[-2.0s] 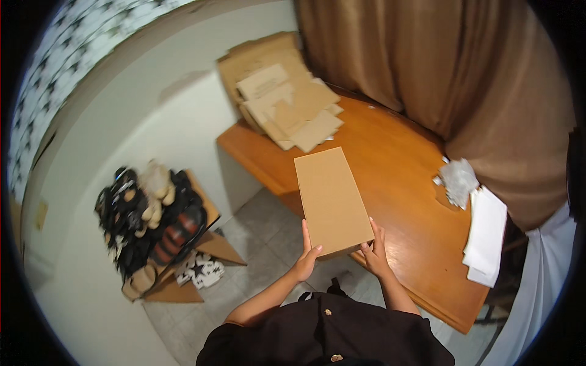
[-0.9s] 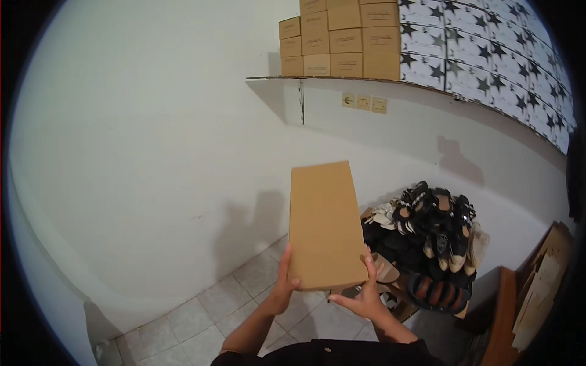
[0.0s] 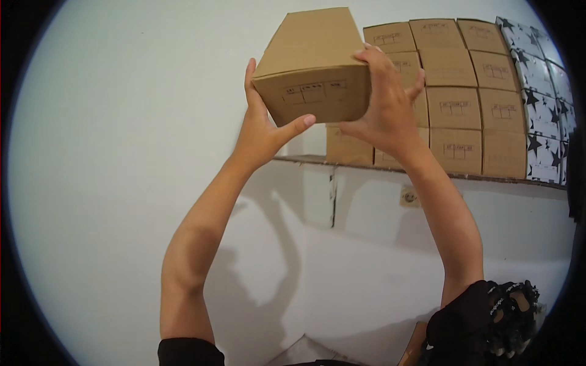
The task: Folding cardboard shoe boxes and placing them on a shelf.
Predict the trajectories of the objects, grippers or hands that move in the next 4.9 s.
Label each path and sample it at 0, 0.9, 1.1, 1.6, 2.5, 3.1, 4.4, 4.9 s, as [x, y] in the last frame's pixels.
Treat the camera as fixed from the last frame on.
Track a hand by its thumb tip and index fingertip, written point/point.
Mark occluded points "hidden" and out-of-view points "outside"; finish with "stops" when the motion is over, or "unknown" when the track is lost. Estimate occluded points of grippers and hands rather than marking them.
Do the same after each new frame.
brown cardboard shoe box: [313, 71] [325, 40] [340, 45] [337, 53] hidden hidden hidden hidden
left hand: [308, 113]/[258, 61] [310, 49]/[300, 37] [342, 62]/[325, 49] [317, 73]/[311, 58] [320, 256]/[328, 240] outside unknown
right hand: [347, 116]/[361, 55] [337, 54]/[333, 35] [349, 65]/[352, 47] [353, 60]/[356, 40] [399, 258]/[398, 245] unknown

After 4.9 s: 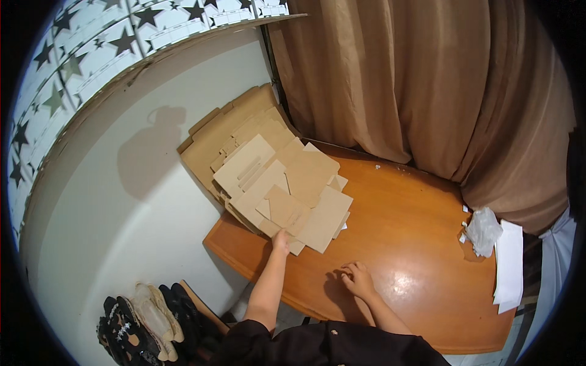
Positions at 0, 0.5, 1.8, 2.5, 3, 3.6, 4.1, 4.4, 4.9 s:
brown cardboard shoe box: [309, 197] [313, 192] [410, 253] [389, 281] [386, 287] [401, 262] [417, 262] [404, 279] [392, 280]
left hand: [285, 228]/[286, 229] [288, 208]/[287, 211] [330, 208]/[341, 205] [353, 224]/[371, 235] [342, 253]/[345, 257] [351, 208]/[360, 217] [369, 205]/[379, 208] [371, 210]/[377, 225] [355, 230]/[356, 239]
right hand: [345, 277]/[345, 269] [348, 270]/[349, 263] [462, 309]/[446, 290] [444, 301]/[441, 283] [441, 289]/[430, 278] [444, 277]/[434, 273] [450, 289]/[443, 289] [441, 282]/[436, 285] [435, 285]/[430, 287]

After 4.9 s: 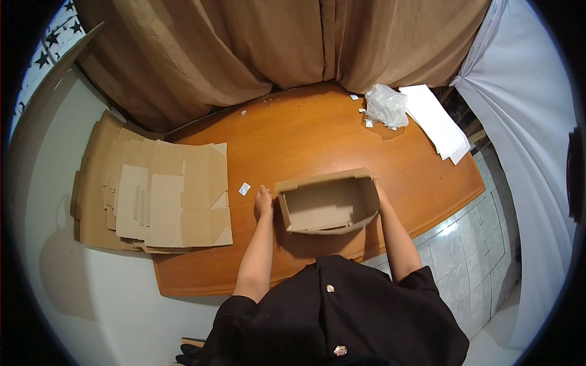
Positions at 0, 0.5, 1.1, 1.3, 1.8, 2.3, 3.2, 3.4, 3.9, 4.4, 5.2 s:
brown cardboard shoe box: [327, 201] [323, 196] [318, 193] [314, 195] [318, 198] [316, 201] [329, 206] [322, 212] stops
left hand: [260, 184]/[268, 190] [310, 226]/[306, 210] [312, 218]/[310, 215] [308, 216]/[307, 213] [300, 214]/[292, 198] [252, 214]/[248, 200] [315, 219]/[325, 209] [313, 223]/[320, 211] [316, 226]/[322, 206] [307, 221]/[319, 207] [298, 217]/[272, 195]
right hand: [371, 178]/[368, 182] [364, 213]/[372, 184] [361, 208]/[365, 206] [360, 207]/[363, 204] [370, 204]/[372, 194] [373, 210]/[373, 206] [385, 214]/[388, 201] [368, 222]/[366, 209] [354, 218]/[354, 213] [370, 205]/[368, 196] [360, 230]/[367, 202]

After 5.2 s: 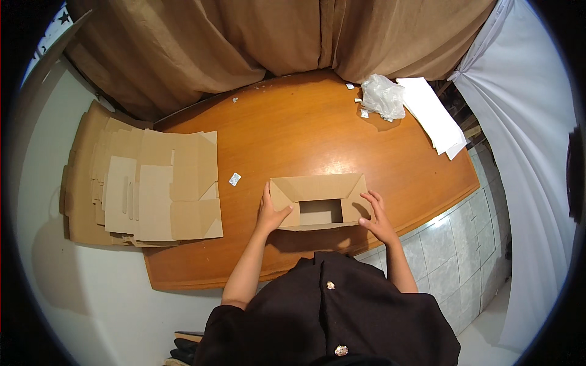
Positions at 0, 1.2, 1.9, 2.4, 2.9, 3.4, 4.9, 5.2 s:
brown cardboard shoe box: [319, 201] [321, 200] [314, 194] [361, 185] [389, 179] [474, 153] [433, 158] [448, 148]
left hand: [292, 207]/[266, 183] [291, 210]/[263, 188] [270, 200]/[269, 196] [341, 221]/[331, 194] [348, 203]/[357, 193] [381, 131]/[382, 121] [370, 214]/[366, 198] [392, 205]/[385, 198]
right hand: [356, 224]/[364, 195] [352, 212]/[365, 191] [346, 206]/[358, 187] [388, 206]/[392, 178] [399, 206]/[403, 193] [415, 197]/[436, 184] [411, 183]/[412, 170] [406, 168]/[407, 157]

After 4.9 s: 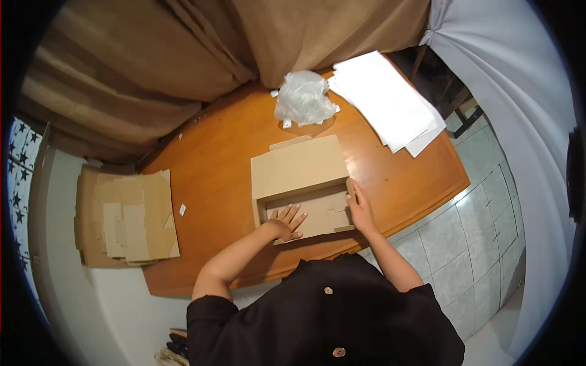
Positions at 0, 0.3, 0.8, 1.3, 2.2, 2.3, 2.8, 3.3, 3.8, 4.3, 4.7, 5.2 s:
brown cardboard shoe box: [303, 192] [295, 187] [289, 184] [245, 272] [245, 272] [245, 272] [245, 272] [278, 186] [283, 179] [249, 190] [250, 194] [256, 195]
white paper sheet: [387, 101] [387, 101] [387, 101] [382, 116] [300, 159] [288, 170] [289, 193] [290, 195] [288, 206] [247, 205] [234, 204] [238, 209]
small white silica gel packet: [287, 124] [287, 124] [287, 124] [287, 124] [287, 124] [287, 124] [287, 124] [287, 124] [287, 124] [287, 124] [289, 124] [297, 140]
left hand: [303, 235]/[304, 215] [311, 230]/[310, 219] [315, 219]/[304, 222] [319, 205]/[318, 192] [224, 135]/[227, 135] [221, 135]/[225, 135] [249, 154]/[239, 145] [313, 211]/[322, 197] [300, 213]/[305, 211] [271, 244]/[273, 233] [260, 214]/[258, 209] [292, 210]/[300, 222]
right hand: [348, 198]/[353, 180] [340, 179]/[346, 164] [386, 154]/[399, 143] [381, 158]/[383, 157] [362, 187]/[358, 187] [349, 184]/[347, 193] [332, 183]/[338, 183] [346, 177]/[350, 171] [347, 172]/[348, 167] [297, 160]/[298, 162] [296, 139]/[294, 127] [309, 151]/[308, 147]

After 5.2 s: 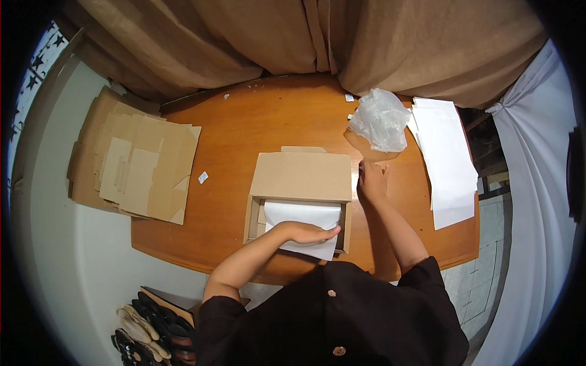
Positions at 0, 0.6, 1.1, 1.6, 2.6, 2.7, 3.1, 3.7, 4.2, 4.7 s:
brown cardboard shoe box: [299, 199] [299, 199] [302, 201] [319, 195] [340, 212] [339, 209] [339, 206] [334, 208] [327, 202] [272, 266]
white paper sheet: [303, 224] [311, 239] [300, 282] [300, 282] hidden hidden hidden hidden hidden hidden
small white silica gel packet: [364, 162] [378, 203] [308, 246] [308, 246] hidden hidden hidden hidden hidden hidden
left hand: [337, 232]/[331, 239] [298, 234]/[303, 224] [265, 227]/[255, 214] [279, 235]/[260, 215] [329, 251]/[324, 242] [326, 243]/[319, 237] [329, 244]/[326, 238] [316, 235]/[317, 219] [300, 224]/[290, 212] [271, 299]/[250, 282]
right hand: [363, 172]/[363, 167] [379, 200]/[379, 190] [317, 209]/[322, 187] [361, 184]/[378, 170] [364, 246]/[394, 227] [369, 240]/[396, 222] [354, 241]/[374, 222] [364, 244]/[365, 231] [369, 217]/[377, 202] [309, 300]/[313, 263]

